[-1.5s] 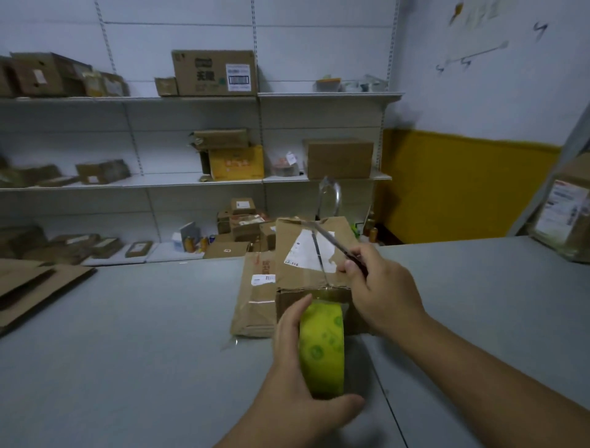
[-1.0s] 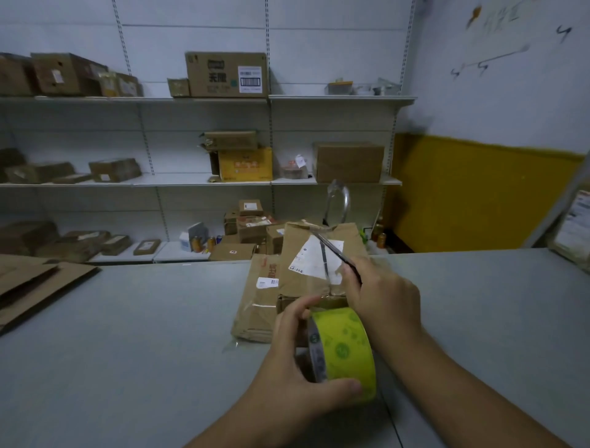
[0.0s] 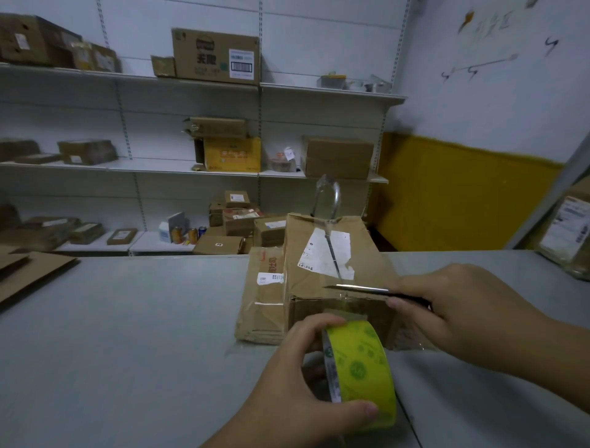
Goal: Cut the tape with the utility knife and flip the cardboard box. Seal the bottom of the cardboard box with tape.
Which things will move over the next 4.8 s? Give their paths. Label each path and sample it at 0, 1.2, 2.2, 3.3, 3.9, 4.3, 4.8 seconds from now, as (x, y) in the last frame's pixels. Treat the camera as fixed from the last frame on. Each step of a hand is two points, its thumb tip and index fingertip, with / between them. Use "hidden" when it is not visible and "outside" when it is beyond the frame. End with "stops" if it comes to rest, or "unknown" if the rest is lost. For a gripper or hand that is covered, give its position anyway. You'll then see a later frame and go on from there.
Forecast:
yellow-green tape roll: (359, 373) (426, 402) outside (464, 300) (446, 312) stops
slim metal utility knife: (383, 293) (471, 342) (485, 346) stops
left hand: (379, 411)/(355, 322) outside/(380, 334) (383, 339)/(390, 305) (291, 282)/(280, 278) (284, 279)/(267, 272) (211, 281)/(213, 277) (306, 288)/(295, 251)
right hand: (387, 301)/(381, 308) (468, 366)/(482, 343) (436, 366)/(392, 373) (381, 291)/(410, 286) (303, 296)/(296, 254) (301, 286)/(291, 255) (456, 241)/(437, 233)

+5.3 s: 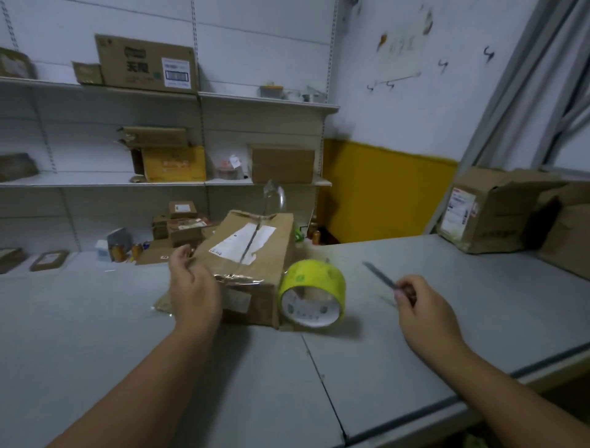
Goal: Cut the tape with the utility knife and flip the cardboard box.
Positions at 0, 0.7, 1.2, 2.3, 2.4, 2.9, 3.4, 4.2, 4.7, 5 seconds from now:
yellow-green tape roll: (313, 295) (155, 349) (151, 353) (170, 400) (168, 397) (155, 401) (154, 408) (113, 419) (100, 432) (69, 443)
slim metal utility knife: (389, 282) (198, 241) (198, 240) (206, 238) (194, 229) (234, 329) (247, 220) (139, 211) (155, 205) (251, 261)
cardboard box with torn white label: (247, 268) (238, 282) (238, 285) (236, 288) (228, 289) (229, 289) (243, 289) (198, 313) (207, 316) (205, 316)
left hand: (190, 263)/(187, 240) (187, 397)/(144, 291) (177, 366)/(114, 291) (180, 392)/(166, 335) (171, 386)/(170, 339) (153, 382)/(164, 343) (161, 424)/(176, 362) (104, 434)/(130, 362) (81, 417)/(112, 364) (45, 439)/(94, 374)
right hand: (395, 290)/(394, 289) (224, 254)/(215, 240) (221, 251)/(214, 234) (217, 242)/(214, 241) (206, 236)/(197, 242) (244, 329)/(251, 330) (239, 244)/(251, 238) (141, 234)/(157, 244) (147, 227)/(170, 238) (237, 288)/(241, 272)

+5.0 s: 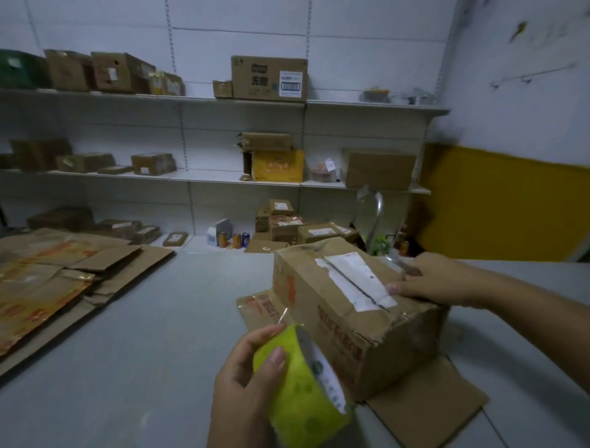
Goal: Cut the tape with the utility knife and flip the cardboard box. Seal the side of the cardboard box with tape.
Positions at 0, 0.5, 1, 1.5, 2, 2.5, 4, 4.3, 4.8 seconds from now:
yellow-green tape roll: (304, 388) (372, 423) (371, 414) (377, 418) (380, 402) (409, 322) (369, 331) stops
slim metal utility knife: (401, 265) (406, 266) (484, 345) (484, 345) (484, 345) (484, 345) hidden (455, 330) (459, 270)
cardboard box with torn white label: (360, 309) (287, 293) (287, 293) (287, 293) (287, 293) (287, 293) (288, 290) (291, 291) (278, 272)
left hand: (291, 380)/(296, 339) outside/(374, 368) (389, 412)/(341, 340) (366, 354)/(336, 300) (346, 334)/(347, 338) (217, 265)/(220, 258) (250, 273)/(249, 259) (242, 274)/(233, 257) (209, 257)/(222, 243)
right hand: (383, 289)/(383, 274) (406, 262)/(407, 292) (407, 316)/(395, 338) (359, 335)/(355, 348) (431, 398)/(381, 387) (366, 280)/(395, 312) (316, 257)/(301, 237) (452, 336)/(464, 342) (485, 277)/(457, 276)

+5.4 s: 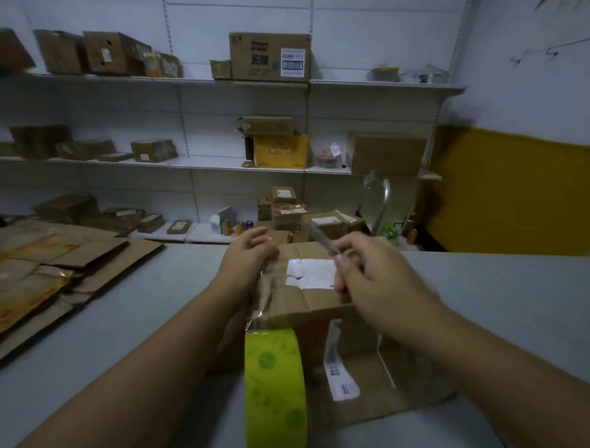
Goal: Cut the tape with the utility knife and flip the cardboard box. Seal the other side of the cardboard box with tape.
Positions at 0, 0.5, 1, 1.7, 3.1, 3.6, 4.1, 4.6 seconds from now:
yellow-green tape roll: (275, 390) (279, 387) (276, 443) (269, 433) (224, 446) outside (182, 446) (144, 428)
slim metal utility knife: (327, 243) (296, 265) (295, 263) (353, 341) hidden (182, 404) (157, 328) (135, 354)
cardboard box with torn white label: (336, 309) (345, 309) (344, 309) (282, 310) stops
left hand: (277, 243)/(276, 231) (316, 440)/(259, 307) outside/(267, 364) outside/(258, 368) (175, 368)/(224, 364) (17, 375)/outside (0, 430)/outside (5, 444)/outside
right hand: (332, 252)/(322, 253) (300, 262)/(306, 270) (307, 264)/(310, 270) (353, 347)/(365, 358) unknown

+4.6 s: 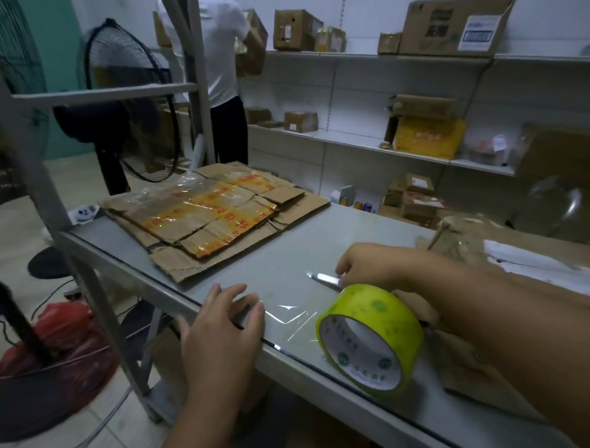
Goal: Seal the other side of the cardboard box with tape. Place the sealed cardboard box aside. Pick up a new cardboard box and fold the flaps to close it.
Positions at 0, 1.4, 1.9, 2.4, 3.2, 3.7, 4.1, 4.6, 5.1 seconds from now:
slim metal utility knife: (327, 280) (337, 300) stops
cardboard box with torn white label: (521, 282) (572, 311) outside outside hidden hidden hidden hidden hidden
left hand: (260, 303)/(248, 285) (536, 279)/(469, 279) unknown
right hand: (341, 286)/(347, 287) outside outside outside outside unknown

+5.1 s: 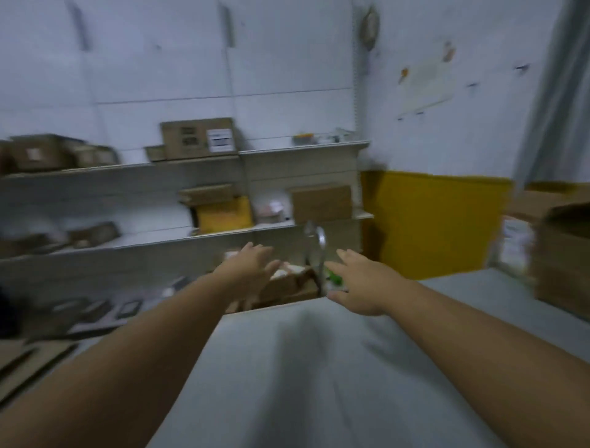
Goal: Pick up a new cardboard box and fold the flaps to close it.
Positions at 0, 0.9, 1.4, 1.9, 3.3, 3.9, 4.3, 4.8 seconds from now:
cardboard box with orange printed tape: hidden outside outside outside (278, 337) (274, 307) (279, 315) (278, 310)
left hand: (278, 258)/(273, 246) outside outside outside (216, 289)/(222, 290) (224, 272)/(229, 282) (227, 304)/(232, 256) (247, 281)/(253, 279)
right hand: (323, 289)/(321, 255) outside outside (133, 207)/(110, 228) (328, 293)/(328, 268) (326, 277)/(320, 251) (330, 279)/(324, 258) (323, 274)/(319, 258)

